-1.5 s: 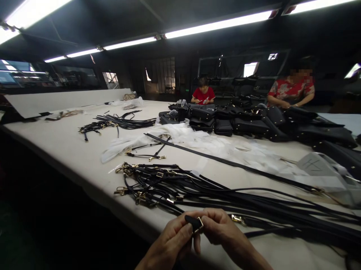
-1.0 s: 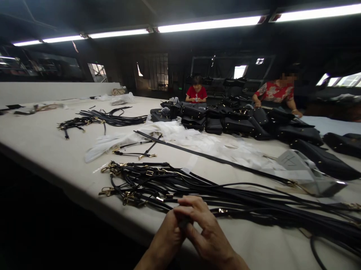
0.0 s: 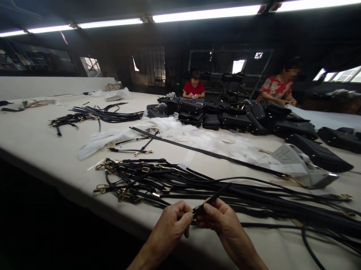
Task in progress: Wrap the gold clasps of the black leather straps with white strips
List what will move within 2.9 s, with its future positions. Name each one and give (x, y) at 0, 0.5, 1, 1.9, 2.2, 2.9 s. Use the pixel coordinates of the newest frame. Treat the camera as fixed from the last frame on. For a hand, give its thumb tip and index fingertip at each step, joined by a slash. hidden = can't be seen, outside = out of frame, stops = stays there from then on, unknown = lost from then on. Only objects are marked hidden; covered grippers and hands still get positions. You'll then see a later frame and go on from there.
long black leather strap: (217, 221) (188, 234) (192, 213) (238, 227) (243, 232) (242, 230)
short black strap with gold buckle: (192, 216) (185, 214) (189, 220) (178, 213) (179, 219) (181, 224)
left hand: (194, 211)/(192, 221) (188, 212)/(189, 210) (191, 219)/(191, 216) (185, 217)/(185, 209) (192, 225)/(189, 216) (192, 233)/(189, 224)
right hand: (203, 203)/(203, 206) (194, 232)/(188, 222) (191, 204)/(189, 200) (204, 210)/(207, 226) (195, 219)/(206, 234) (188, 224)/(197, 240)

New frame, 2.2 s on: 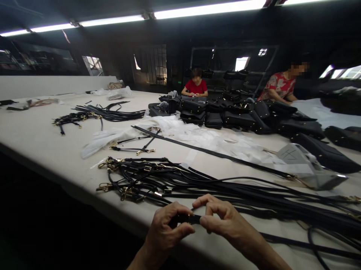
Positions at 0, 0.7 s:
left hand: (195, 225)/(192, 216) (195, 233)/(191, 224)
right hand: (198, 219)/(209, 235) (190, 224)/(200, 240)

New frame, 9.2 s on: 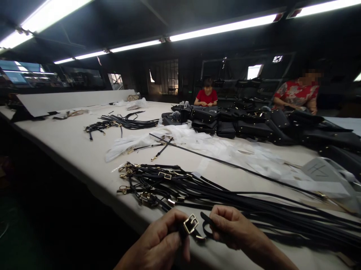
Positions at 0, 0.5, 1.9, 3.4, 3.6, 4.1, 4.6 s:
long black leather strap: (214, 227) (223, 234) (217, 222) (228, 218) (229, 218) (229, 218) (223, 245)
short black strap with gold buckle: (190, 227) (198, 236) (202, 232) (205, 227) stops
left hand: (190, 230)/(195, 239) (193, 238)/(197, 238) (207, 230)/(212, 225) (211, 228)/(214, 237) (213, 228)/(214, 239) (210, 222)/(212, 239) (209, 224)/(204, 240)
right hand: (210, 215)/(215, 226) (207, 225)/(210, 238) (226, 196)/(203, 200) (219, 215)/(213, 218) (221, 217)/(214, 219) (220, 218)/(214, 217) (216, 235)/(208, 221)

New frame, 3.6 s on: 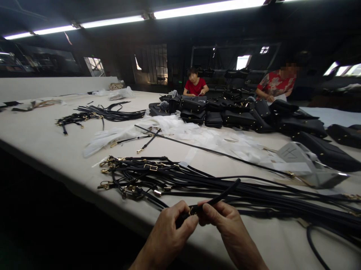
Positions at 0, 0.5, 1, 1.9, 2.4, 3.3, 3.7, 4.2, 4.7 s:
long black leather strap: (212, 204) (211, 204) (205, 229) (205, 211) (201, 234) (193, 216) (196, 218) (213, 244) (212, 242)
short black strap with gold buckle: (187, 214) (186, 214) (186, 214) (185, 214) (185, 215) (184, 220) (180, 217) (181, 216) (183, 216)
left hand: (196, 215)/(197, 225) (193, 209)/(194, 225) (192, 211)/(188, 227) (190, 210)/(188, 224) (188, 213)/(188, 225) (195, 225)/(195, 217) (193, 219)/(194, 217) (186, 220)/(186, 211) (188, 220)/(187, 214)
right hand: (203, 204)/(198, 206) (203, 205)/(198, 204) (199, 221)/(191, 209) (205, 205)/(197, 207) (199, 230)/(188, 215) (196, 205)/(189, 197) (186, 209)/(183, 238) (198, 205)/(205, 230) (192, 206)/(199, 226)

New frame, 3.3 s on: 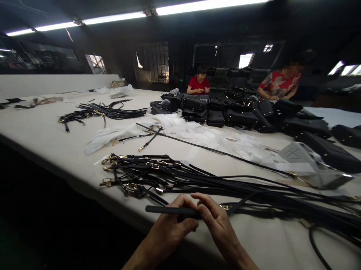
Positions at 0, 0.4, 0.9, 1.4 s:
long black leather strap: (195, 214) (198, 216) (215, 242) (215, 240)
left hand: (197, 224)/(197, 215) (195, 217)/(195, 216) (187, 218)/(188, 209) (190, 218)/(189, 212)
right hand: (198, 204)/(191, 196) (190, 207)/(186, 236) (200, 204)/(207, 228) (194, 205)/(201, 224)

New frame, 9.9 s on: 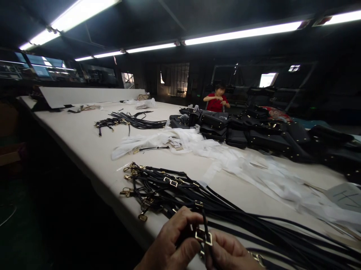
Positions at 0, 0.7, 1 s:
long black leather strap: (208, 236) (236, 222) (241, 225)
short black strap with gold buckle: (200, 237) (216, 234) (223, 242)
left hand: (200, 239)/(205, 222) (227, 248)/(224, 232) (225, 231)/(224, 245)
right hand: (209, 239)/(210, 261) (239, 202)/(219, 200) (257, 199)/(236, 192)

